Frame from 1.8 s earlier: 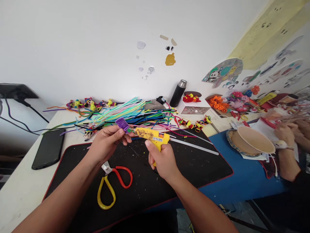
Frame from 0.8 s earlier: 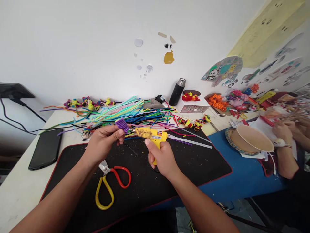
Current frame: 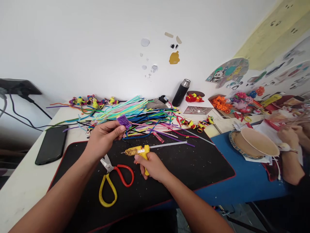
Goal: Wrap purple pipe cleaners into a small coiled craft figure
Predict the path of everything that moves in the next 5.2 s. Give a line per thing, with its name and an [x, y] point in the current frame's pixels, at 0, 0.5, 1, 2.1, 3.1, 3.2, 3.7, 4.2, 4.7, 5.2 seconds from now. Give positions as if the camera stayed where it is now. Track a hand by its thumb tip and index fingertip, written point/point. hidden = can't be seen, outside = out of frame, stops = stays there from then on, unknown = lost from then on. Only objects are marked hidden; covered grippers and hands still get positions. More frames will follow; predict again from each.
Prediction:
purple coiled pipe cleaner figure: [124, 122] [128, 125] [130, 126] [139, 135] [141, 137] [141, 137] [141, 137] [142, 139] [143, 138] [139, 128]
left hand: [126, 126]/[122, 136] [131, 130]/[125, 140] [133, 131]/[126, 141] [140, 138]/[133, 147] [143, 140]/[139, 152] [143, 140]/[139, 152] [143, 140]/[137, 152] [143, 141]/[135, 156] [143, 139]/[134, 155] [137, 129]/[139, 141]
right hand: [133, 156]/[135, 164] [132, 149]/[131, 160] [141, 152]/[146, 159] [146, 135]/[147, 140] [146, 136]/[148, 141] [146, 136]/[148, 141] [145, 137]/[148, 141] [145, 140]/[141, 138] [145, 139]/[143, 141] [141, 128]/[139, 131]

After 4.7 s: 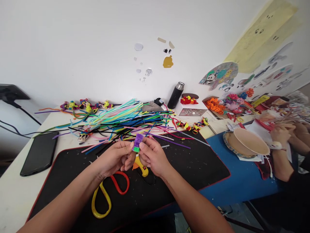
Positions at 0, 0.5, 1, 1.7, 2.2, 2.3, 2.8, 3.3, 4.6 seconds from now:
purple coiled pipe cleaner figure: [138, 142] [134, 132] [137, 122] [140, 124] [139, 126] [139, 126] [137, 127] stops
left hand: [137, 144]/[129, 161] [131, 134]/[134, 145] [111, 120]/[111, 123] [117, 123]/[113, 132] [129, 130]/[125, 124] [130, 131]/[126, 125] [133, 136]/[132, 132] [132, 136]/[134, 133] [128, 130]/[126, 129]
right hand: [139, 143]/[138, 145] [135, 133]/[134, 136] [138, 121]/[139, 125] [142, 124]/[142, 127] [139, 126]/[139, 129] [139, 126]/[139, 129] [138, 128]/[138, 130] [136, 129]/[135, 132] [136, 129]/[136, 131]

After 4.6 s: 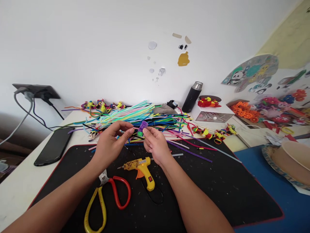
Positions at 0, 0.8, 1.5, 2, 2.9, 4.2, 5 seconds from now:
purple coiled pipe cleaner figure: [143, 128] [144, 128] [142, 129] [141, 129] [142, 129] [135, 130] [135, 131]
left hand: [134, 129]/[132, 128] [104, 108]/[101, 116] [125, 123]/[120, 128] [128, 124]/[122, 137] [136, 133]/[133, 126] [134, 136]/[138, 126] [135, 136]/[139, 126]
right hand: [142, 128]/[143, 131] [144, 127]/[145, 131] [142, 129]/[144, 133] [141, 129]/[143, 133] [142, 128]/[143, 133] [136, 134]/[136, 135] [135, 135]/[133, 136]

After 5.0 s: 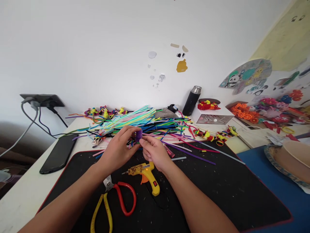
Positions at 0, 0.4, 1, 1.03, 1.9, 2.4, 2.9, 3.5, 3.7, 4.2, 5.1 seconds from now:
left hand: [138, 141]/[142, 131] [140, 142]/[143, 130] [139, 140]/[143, 129] [139, 140]/[142, 129] [141, 139]/[141, 130] [139, 141]/[140, 130] [138, 141]/[140, 131] [137, 140]/[140, 131] [136, 139]/[139, 131] [132, 134]/[134, 128] [138, 137]/[140, 132]
right hand: [139, 139]/[137, 140] [139, 139]/[139, 141] [139, 138]/[137, 140] [139, 138]/[137, 140] [138, 140]/[138, 144] [138, 140]/[137, 144] [138, 141]/[136, 143] [138, 141]/[138, 145] [139, 141]/[137, 145] [140, 140]/[142, 145] [139, 139]/[140, 145]

